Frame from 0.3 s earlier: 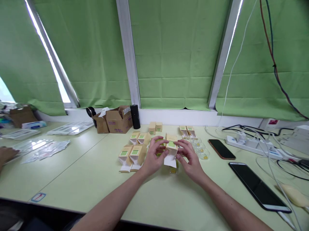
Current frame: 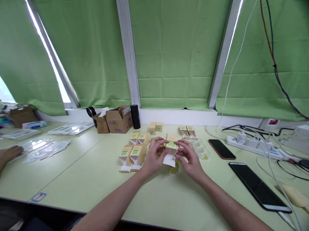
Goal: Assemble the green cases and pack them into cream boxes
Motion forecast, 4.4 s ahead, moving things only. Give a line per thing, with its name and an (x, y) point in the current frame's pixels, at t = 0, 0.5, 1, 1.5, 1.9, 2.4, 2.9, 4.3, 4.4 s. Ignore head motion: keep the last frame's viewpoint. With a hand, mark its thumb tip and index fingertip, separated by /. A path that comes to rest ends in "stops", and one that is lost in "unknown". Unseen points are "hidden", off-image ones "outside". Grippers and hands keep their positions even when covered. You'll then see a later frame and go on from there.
cream cardboard box with green label: (170, 150) (173, 150) (175, 149) (173, 147) (170, 146) (170, 146) (171, 145) (168, 140) (165, 141)
left hand: (168, 149)/(169, 143) (170, 151)/(170, 145) (172, 161)/(172, 141) (172, 157)/(170, 141) (169, 153)/(167, 142) (169, 152)/(166, 143) (171, 153)/(170, 142) (166, 147)/(162, 137) (166, 147)/(160, 136)
right hand: (176, 154)/(175, 144) (177, 152)/(176, 144) (180, 149)/(179, 142) (178, 151)/(176, 143) (177, 153)/(174, 144) (175, 155)/(173, 145) (177, 153)/(174, 144) (175, 158)/(171, 144) (174, 160)/(170, 146)

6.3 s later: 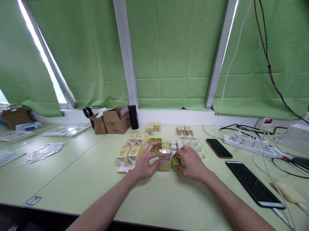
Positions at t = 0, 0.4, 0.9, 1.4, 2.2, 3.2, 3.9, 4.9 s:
cream cardboard box with green label: (165, 161) (164, 161) (167, 165) (163, 162) (167, 167) stops
assembled green case with clear base: (176, 162) (176, 163) (177, 163) (176, 162) (167, 153) (167, 160) (166, 164) (167, 164)
left hand: (162, 159)/(166, 159) (160, 152)/(163, 149) (161, 152)/(162, 149) (159, 151)/(159, 149) (157, 159)/(162, 148) (159, 160)/(164, 148) (159, 160)/(164, 148) (157, 157)/(164, 148)
right hand: (178, 166)/(177, 160) (178, 167)/(176, 160) (179, 167)/(176, 160) (178, 166)/(176, 159) (172, 158)/(170, 147) (171, 163)/(168, 160) (169, 160)/(168, 164) (177, 151)/(174, 151)

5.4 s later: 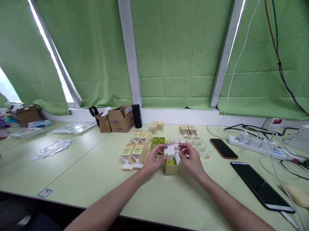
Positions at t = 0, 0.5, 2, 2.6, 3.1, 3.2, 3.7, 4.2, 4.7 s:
left hand: (168, 156)/(167, 149) (168, 158)/(165, 150) (168, 157)/(166, 152) (168, 158)/(167, 157) (167, 160)/(168, 161) (167, 162)/(168, 162) (166, 164)/(168, 166) (166, 164)/(166, 168) (164, 158)/(168, 153)
right hand: (179, 153)/(179, 148) (178, 154)/(178, 148) (173, 157)/(174, 149) (176, 157)/(175, 156) (176, 162)/(175, 163) (176, 163)/(175, 164) (177, 164)/(175, 166) (177, 166)/(178, 170) (179, 165)/(175, 158)

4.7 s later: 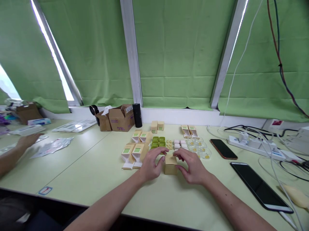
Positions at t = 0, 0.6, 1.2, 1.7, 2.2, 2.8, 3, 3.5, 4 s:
cream cardboard box with green label: (170, 165) (171, 165) (173, 162) (171, 137) (164, 128) (163, 127) stops
left hand: (164, 157)/(168, 152) (163, 156)/(168, 155) (174, 170)/(176, 153) (167, 144)/(174, 133) (162, 128)/(165, 121) (162, 135)/(165, 127) (163, 138)/(165, 131) (165, 138)/(165, 130) (166, 136)/(165, 127)
right hand: (179, 165)/(175, 158) (181, 162)/(175, 155) (185, 155)/(180, 149) (185, 154)/(180, 148) (183, 156)/(178, 149) (181, 157)/(176, 150) stops

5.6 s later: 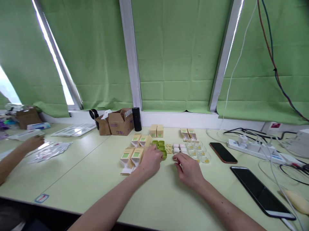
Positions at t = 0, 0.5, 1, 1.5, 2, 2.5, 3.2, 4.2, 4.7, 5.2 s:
green case cap: (163, 155) (173, 156) (174, 154) (174, 153) (173, 155) (175, 154) (173, 159) (164, 147) stops
small yellow ring insert: hidden hidden hidden hidden hidden hidden hidden hidden (170, 150) (173, 158)
left hand: (160, 157)/(161, 162) (167, 160)/(171, 160) (169, 158)/(173, 151) (170, 156)/(171, 149) (169, 153)/(169, 159) (167, 156)/(171, 149) (168, 160)/(177, 155) (165, 152)/(163, 142) (165, 151)/(162, 141) (166, 153)/(164, 143)
right hand: (179, 164)/(174, 161) (178, 160)/(175, 150) (177, 159)/(178, 148) (177, 160)/(177, 147) (177, 159)/(175, 149) (176, 160)/(177, 150) (175, 161)/(174, 153) (173, 163)/(170, 159) (175, 160)/(171, 157) (178, 159)/(173, 161)

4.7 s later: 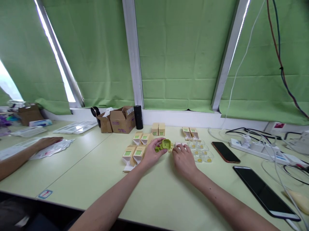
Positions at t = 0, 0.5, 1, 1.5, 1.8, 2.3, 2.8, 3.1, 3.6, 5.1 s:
green case cap: (166, 144) (168, 146) (170, 149) (172, 150) (172, 150) (173, 151) (175, 154) stops
small yellow ring insert: (172, 149) (175, 157) (180, 152) (182, 151) (180, 151) (180, 152) (177, 154) stops
left hand: (167, 150)/(165, 139) (169, 151)/(166, 141) (171, 155)/(170, 143) (172, 156)/(171, 145) (172, 156)/(171, 146) (173, 158)/(173, 146) (177, 162)/(176, 149) stops
right hand: (177, 158)/(173, 155) (181, 158)/(175, 159) (182, 150)/(180, 151) (186, 147)/(185, 153) (183, 150)/(183, 149) (181, 154)/(181, 152) (182, 155)/(178, 154) stops

